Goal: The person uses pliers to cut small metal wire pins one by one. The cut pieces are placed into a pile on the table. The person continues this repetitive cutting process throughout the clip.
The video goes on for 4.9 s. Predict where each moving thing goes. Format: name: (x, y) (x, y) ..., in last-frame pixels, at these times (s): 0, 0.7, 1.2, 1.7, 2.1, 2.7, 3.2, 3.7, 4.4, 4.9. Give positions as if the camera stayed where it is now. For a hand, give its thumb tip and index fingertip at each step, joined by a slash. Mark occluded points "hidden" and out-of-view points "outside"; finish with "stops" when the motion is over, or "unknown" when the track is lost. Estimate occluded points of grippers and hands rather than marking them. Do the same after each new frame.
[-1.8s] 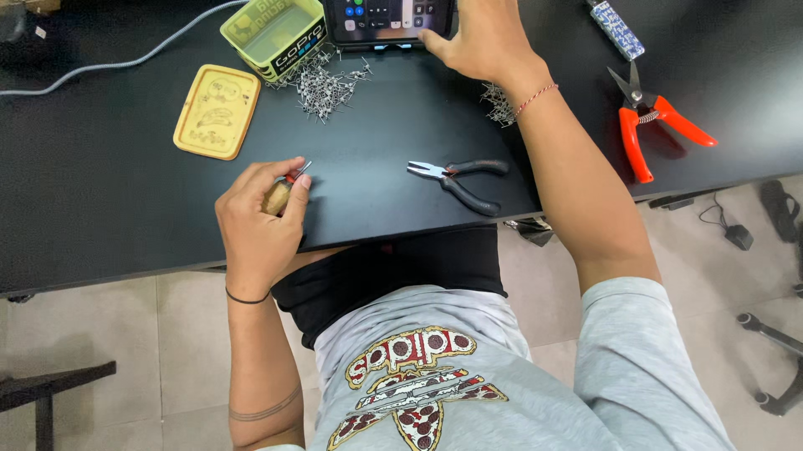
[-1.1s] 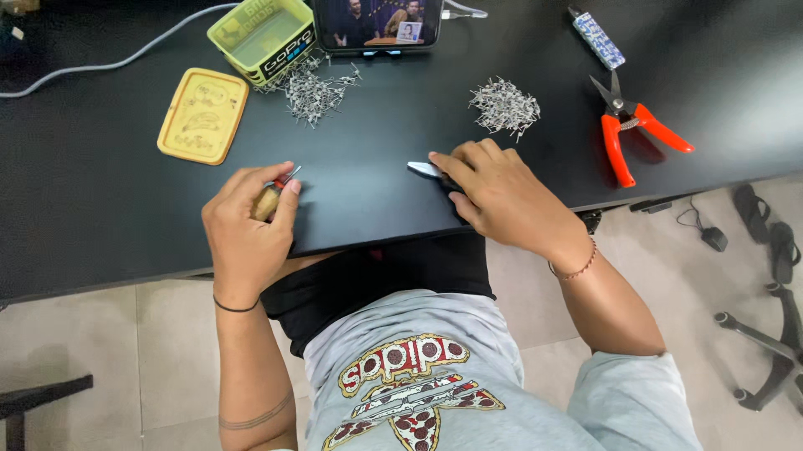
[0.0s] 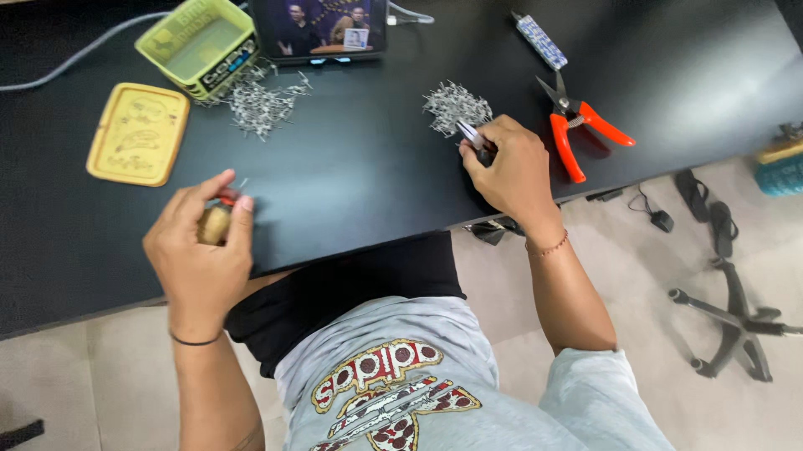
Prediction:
black-handled flat-nose pliers: (478, 143) (415, 210) (376, 197) (361, 230) (359, 230) (363, 229) (359, 224) (361, 223) (370, 218) (372, 219)
wooden-handled awl with red collar: (218, 218) (324, 250) (273, 237) (275, 246) (276, 242) (271, 238) (275, 239) (282, 237) (288, 217) (291, 225)
small metal wire pin: hidden (366, 218) (304, 200) (313, 210) (315, 208) (309, 208) (305, 201) (313, 200) (317, 187) (323, 194)
left hand: (246, 198)/(235, 176) (360, 235)/(358, 211) (299, 211)/(302, 199) (303, 220)/(305, 207) (306, 214)/(320, 221) (294, 209)/(290, 193) (312, 218)/(304, 196) (318, 217)/(312, 196) (307, 194)/(304, 180) (321, 205)/(311, 186)
right hand: (465, 148)/(478, 156) (364, 227)/(376, 219) (378, 217)/(353, 184) (346, 235)/(333, 209) (348, 233)/(335, 215) (355, 235)/(338, 213) (344, 229)/(334, 207) (349, 227)/(336, 208) (355, 220)/(344, 208) (360, 222)/(346, 210)

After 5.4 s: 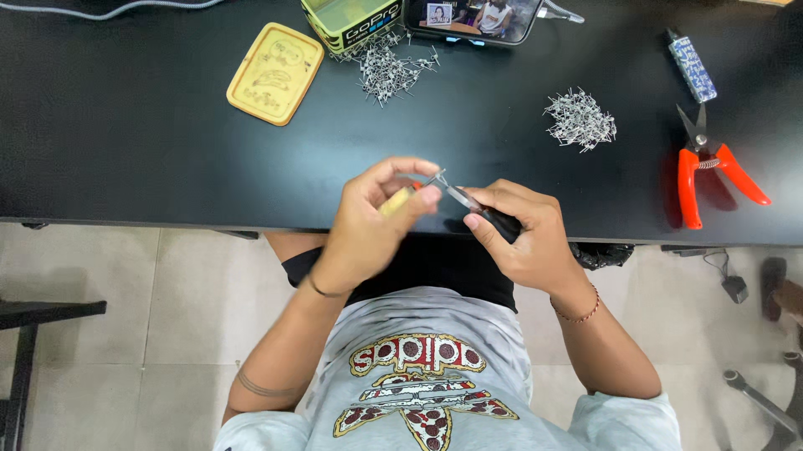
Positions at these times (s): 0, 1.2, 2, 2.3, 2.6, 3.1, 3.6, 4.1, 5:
black-handled flat-nose pliers: (484, 212) (492, 214) (585, 154) (578, 162) (572, 156) (532, 195) (486, 206) stops
wooden-handled awl with red collar: (399, 199) (399, 201) (385, 161) (386, 162) (415, 187) (437, 208) (392, 196) (392, 199) (393, 189)
small metal wire pin: hidden hidden hidden hidden hidden (479, 182) (437, 168) (444, 173) (435, 161)
left hand: (435, 190)/(433, 167) (437, 180)/(440, 171) (406, 147)/(379, 89) (410, 149)/(394, 108) (448, 181)/(445, 143) (482, 201)/(481, 176) (433, 174)/(437, 164) (437, 175)/(442, 180) (432, 167)/(436, 149)
right hand: (466, 210)/(455, 196) (478, 214)/(469, 196) (575, 161)/(577, 148) (559, 169)/(565, 162) (554, 159)/(555, 158) (483, 185)/(489, 184) (471, 210)/(466, 185) stops

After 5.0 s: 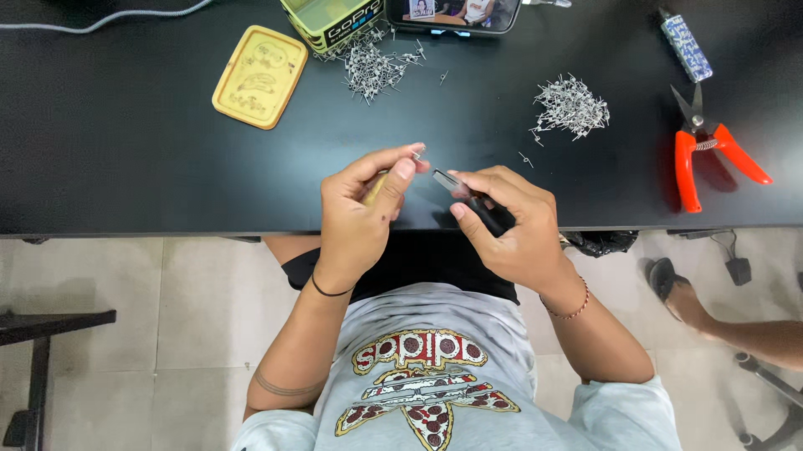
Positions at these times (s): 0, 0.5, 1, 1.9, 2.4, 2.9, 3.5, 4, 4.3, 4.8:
black-handled flat-nose pliers: (472, 199) (467, 196) (469, 195) (477, 197) (477, 198) (475, 202) (484, 201) (504, 196) (565, 159) (541, 164)
wooden-handled awl with red collar: (378, 188) (386, 191) (388, 184) (394, 188) (398, 190) (399, 213) (393, 194) (378, 170) (358, 158) (422, 205)
small metal wire pin: (418, 157) (424, 162) (424, 153) (432, 159) (433, 165) (432, 171) (439, 168) (415, 129) hidden hidden
small metal wire pin: (526, 159) (526, 159) (526, 159) (526, 159) (526, 159) (526, 159) (526, 159) (526, 159) (526, 159) (502, 161)
left hand: (415, 164)/(419, 145) (425, 179)/(423, 153) (417, 159)/(417, 141) (425, 167)/(426, 153) (432, 180)/(429, 155) (415, 176)/(432, 172) (431, 169)/(434, 162) (398, 139)/(395, 141) (381, 135)/(337, 79) (457, 191)/(461, 163)
right hand: (453, 202)/(451, 181) (450, 198)/(447, 179) (454, 197)/(451, 183) (463, 201)/(453, 189) (462, 202)/(454, 190) (458, 206)/(451, 192) (470, 204)/(461, 188) (488, 197)/(484, 183) (554, 162)/(563, 178) (508, 163)/(507, 160)

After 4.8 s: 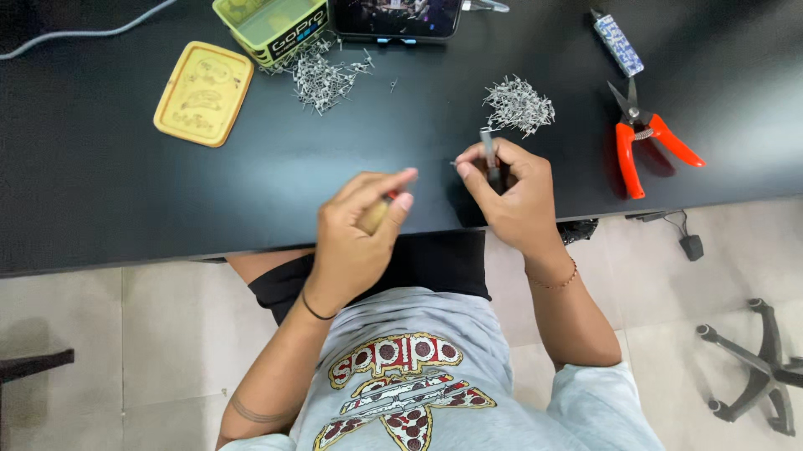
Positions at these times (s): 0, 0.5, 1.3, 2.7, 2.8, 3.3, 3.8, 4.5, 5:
black-handled flat-nose pliers: (491, 163) (462, 186) (438, 201) stops
wooden-handled awl with red collar: (378, 212) (377, 210) (346, 205) (346, 197) (347, 199) (353, 199) (355, 199) (360, 189) (363, 184)
small metal wire pin: (454, 163) (414, 183) (386, 172) (379, 160) (381, 163) (391, 166) (395, 167) (392, 155) (394, 157)
left hand: (411, 196)/(412, 168) (417, 197)/(414, 176) (378, 178)/(383, 170) (380, 179)/(381, 157) (387, 185)/(383, 159) (392, 181)/(390, 161) (391, 182)/(391, 161) (385, 167)/(385, 151) (387, 164)/(388, 148)
right hand: (459, 164)/(458, 161) (423, 183)/(423, 178) (420, 206)/(414, 181) (419, 209)/(415, 182) (418, 208)/(414, 182) (420, 204)/(417, 181) (421, 210)/(409, 184) (420, 206)/(416, 180) (424, 206)/(420, 181)

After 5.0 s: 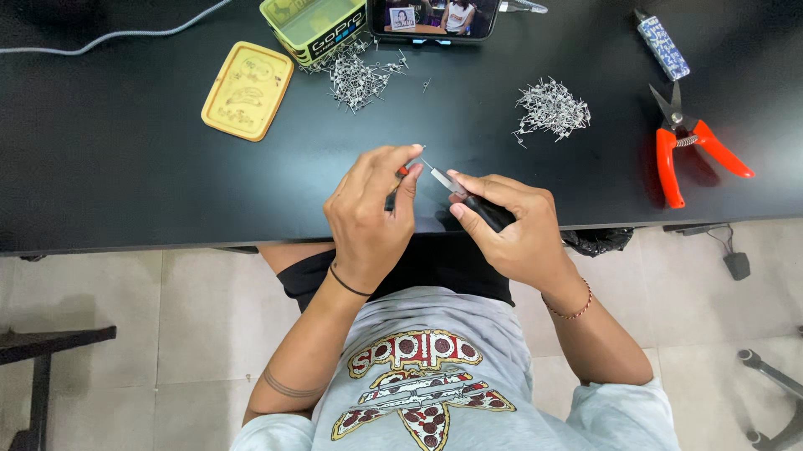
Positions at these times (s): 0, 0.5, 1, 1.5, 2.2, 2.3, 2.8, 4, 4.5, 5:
black-handled flat-nose pliers: (469, 198) (469, 201) (468, 199) (469, 206) (473, 203) (472, 202) (491, 191) (518, 157) (476, 186) (465, 192)
wooden-handled awl with red collar: (394, 182) (396, 189) (396, 191) (398, 218) (387, 203) (389, 199) (362, 159) (423, 193) (387, 184) (378, 189)
small metal wire pin: (425, 157) (427, 165) (425, 165) (425, 181) (429, 173) (428, 171) (391, 119) hidden hidden hidden
small metal wire pin: hidden hidden hidden hidden hidden hidden hidden (468, 165) (424, 156) (422, 164)
left hand: (418, 163)/(420, 147) (420, 174)/(418, 157) (425, 179)/(421, 161) (407, 181)/(425, 181) (420, 181)/(425, 169) (426, 180)/(424, 162) (383, 138)/(373, 102) (457, 184)/(461, 162) (420, 161)/(422, 152) (414, 168)/(414, 161)
right hand: (453, 206)/(449, 181) (454, 207)/(448, 185) (452, 206)/(447, 186) (451, 212)/(445, 192) (456, 210)/(450, 188) (456, 210)/(450, 187) (474, 195)/(470, 169) (470, 168)/(475, 158) (458, 196)/(459, 168) (446, 199)/(439, 174)

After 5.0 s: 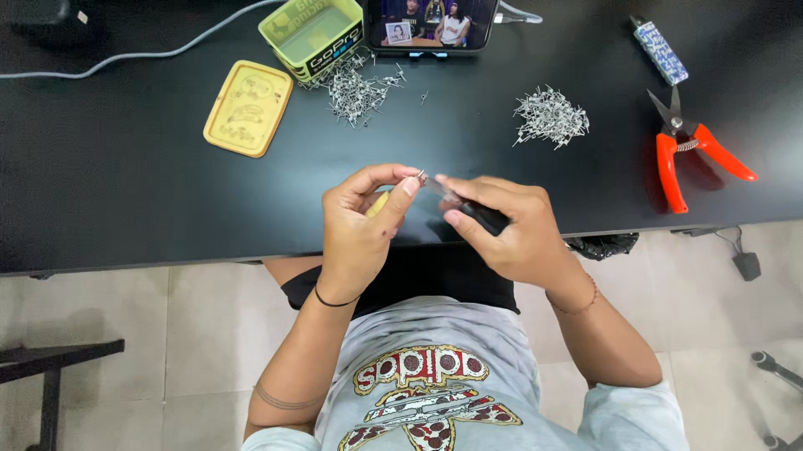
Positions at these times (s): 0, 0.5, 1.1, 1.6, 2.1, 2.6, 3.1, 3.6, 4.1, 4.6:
black-handled flat-nose pliers: (465, 204) (468, 209) (473, 213) (467, 210) (466, 207) (470, 207) (476, 209) stops
wooden-handled awl with red collar: (379, 203) (379, 207) (382, 201) (382, 206) (390, 202) (397, 195) (398, 200) (393, 209) (400, 231) (393, 212)
small metal wire pin: (422, 177) (424, 180) (421, 179) (416, 174) (423, 171) (426, 171) (432, 178) (431, 182) (431, 191) (437, 187)
left hand: (414, 182)/(414, 174) (414, 182)/(420, 179) (415, 181)/(414, 170) (418, 193)/(419, 170) (417, 178)/(420, 162) (417, 175)/(418, 163) (429, 190)/(425, 170) (432, 196)/(427, 177) (415, 192)/(431, 188) (430, 188)/(433, 180)
right hand: (447, 212)/(439, 187) (450, 214)/(445, 188) (457, 216)/(449, 192) (449, 218)/(446, 192) (453, 212)/(447, 189) (456, 214)/(449, 190) (460, 215)/(452, 195) stops

